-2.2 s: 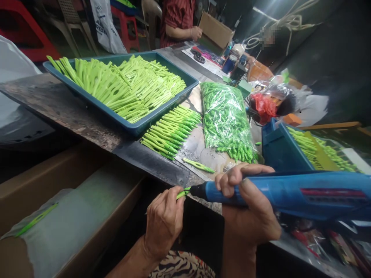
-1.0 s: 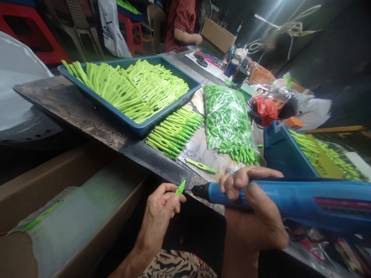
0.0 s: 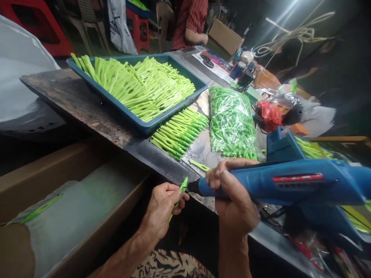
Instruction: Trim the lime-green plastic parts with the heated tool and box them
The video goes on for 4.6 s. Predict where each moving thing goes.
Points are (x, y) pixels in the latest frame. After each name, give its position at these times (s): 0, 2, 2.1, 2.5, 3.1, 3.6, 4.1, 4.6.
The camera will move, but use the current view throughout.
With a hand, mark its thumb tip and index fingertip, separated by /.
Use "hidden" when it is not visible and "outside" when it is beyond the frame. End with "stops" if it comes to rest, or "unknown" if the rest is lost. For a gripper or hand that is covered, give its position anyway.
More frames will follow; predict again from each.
blue corded electric tool: (270, 182) (360, 237) (355, 237) (339, 225) (330, 218) (323, 192) (273, 162) (284, 168)
lime-green plastic part with darker tip: (177, 198) (205, 173) (204, 175) (211, 171) stops
left hand: (187, 189)/(184, 194) (208, 175)/(213, 178) (208, 179)/(212, 180) (203, 171)/(214, 173) (182, 134)/(189, 140) (180, 132)/(185, 135) (189, 126)/(192, 121) (214, 162)/(213, 163)
right hand: (222, 171)/(229, 164) (296, 215)/(301, 203) (299, 216)/(302, 205) (294, 214)/(301, 204) (287, 204)/(278, 196) (278, 170)/(288, 169) (255, 147)/(259, 150) (261, 151)/(266, 153)

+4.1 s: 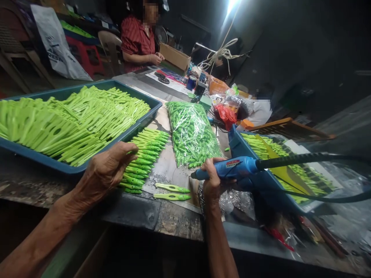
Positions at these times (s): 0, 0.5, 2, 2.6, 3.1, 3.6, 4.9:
blue corded electric tool: (226, 169) (234, 174) (255, 186) (274, 199) (283, 208) (281, 207) (278, 219)
lime-green plastic part with darker tip: hidden (159, 211) (179, 199) (174, 208) (175, 223) (174, 226) (167, 235)
left hand: (135, 158)/(138, 151) (175, 186)/(176, 186) (184, 181)/(186, 185) (176, 188)/(182, 192) (175, 201)/(182, 206) (175, 203)/(181, 209) (174, 217)/(175, 220)
right hand: (208, 159)/(214, 159) (213, 162)/(219, 162) (222, 172)/(230, 169) (238, 180)/(248, 177) (244, 187)/(253, 182) (240, 187)/(248, 182) (239, 197)/(248, 191)

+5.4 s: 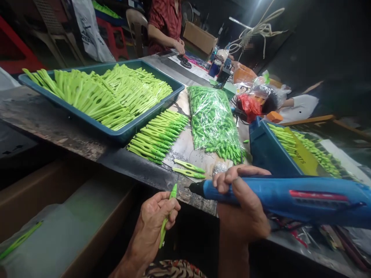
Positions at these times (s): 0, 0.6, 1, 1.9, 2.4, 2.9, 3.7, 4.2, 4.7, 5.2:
blue corded electric tool: (281, 198) (255, 195) (238, 184) (227, 179) (242, 187) (259, 198) (272, 203) (277, 196) (227, 186) (206, 182)
lime-green plastic part with darker tip: (168, 215) (161, 214) (161, 212) (161, 208) (162, 200) (162, 201) (167, 200) (174, 198) (176, 209) (176, 207)
left hand: (179, 198)/(177, 201) (172, 197)/(169, 198) (171, 194)/(169, 198) (172, 192)/(166, 200) (172, 192)/(166, 200) (168, 197)/(168, 200) (170, 199)/(172, 196) (177, 196)/(176, 196) (181, 193)/(180, 197) (180, 193)/(177, 193)
right hand: (234, 179)/(246, 173) (209, 179)/(219, 172) (195, 175)/(205, 167) (186, 172)/(197, 168) unknown

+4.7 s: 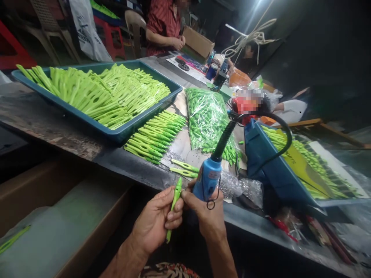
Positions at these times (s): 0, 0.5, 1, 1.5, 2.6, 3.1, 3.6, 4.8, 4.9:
blue corded electric tool: (224, 184) (203, 181) (198, 183) (198, 182) (195, 176) (197, 176) (199, 178) (214, 196) (218, 199)
lime-green plastic part with darker tip: (174, 208) (174, 206) (171, 206) (169, 206) (175, 189) (168, 196) (167, 198) (185, 215) (182, 222)
left hand: (179, 192)/(177, 196) (178, 192)/(174, 192) (176, 193)/(171, 198) (173, 194)/(169, 198) (178, 183)/(175, 190) (173, 184)/(173, 191) (172, 185)/(174, 191) (186, 214)/(185, 214) (184, 222)/(184, 222)

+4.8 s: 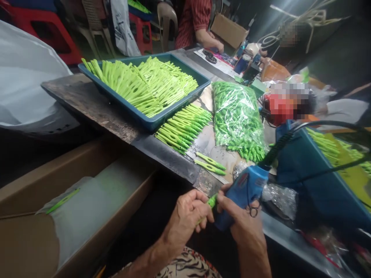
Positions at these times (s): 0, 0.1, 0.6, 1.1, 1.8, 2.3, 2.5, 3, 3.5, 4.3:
blue corded electric tool: (242, 193) (247, 197) (236, 219) (176, 223) (161, 205) (164, 217) (168, 222) (204, 221) (313, 215) hidden
lime-green plastic part with darker tip: (209, 205) (205, 211) (169, 214) (143, 203) (138, 206) (138, 206) (138, 207) (150, 199) (192, 175) (211, 172)
left hand: (211, 204)/(208, 204) (208, 212)/(206, 211) (176, 205)/(173, 211) (148, 192)/(146, 195) (143, 194)/(141, 197) (144, 195)/(142, 199) (144, 195)/(142, 199) (155, 183)/(156, 187) (201, 161)/(199, 164) (220, 161)/(217, 161)
right hand: (217, 192)/(223, 187) (221, 194)/(228, 188) (202, 214)/(211, 200) (151, 222)/(157, 204) (150, 202)/(150, 187) (152, 208)/(150, 194) (151, 215)/(152, 198) (202, 226)/(201, 209) (293, 202)/(292, 185) unknown

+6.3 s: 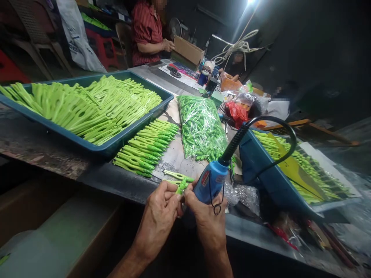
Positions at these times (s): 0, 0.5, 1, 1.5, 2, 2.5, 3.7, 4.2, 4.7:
blue corded electric tool: (209, 184) (206, 186) (216, 191) (231, 197) (208, 181) (202, 179) (198, 178) (216, 190) (236, 203)
lime-green plastic part with darker tip: (177, 194) (176, 196) (157, 216) (144, 231) (148, 223) (150, 216) (151, 213) (150, 212) (146, 220)
left hand: (183, 192)/(180, 196) (182, 197)/(181, 198) (167, 200)/(162, 200) (156, 212)/(152, 215) (158, 206)/(153, 215) (159, 206)/(153, 214) (158, 206)/(152, 213) (157, 211)/(151, 215) (157, 211)/(150, 215)
right hand: (191, 191)/(188, 188) (191, 189)/(189, 188) (190, 190)/(196, 185) (191, 186)/(199, 183) (169, 177)/(179, 171) (167, 175)/(177, 172) (162, 174)/(171, 173) unknown

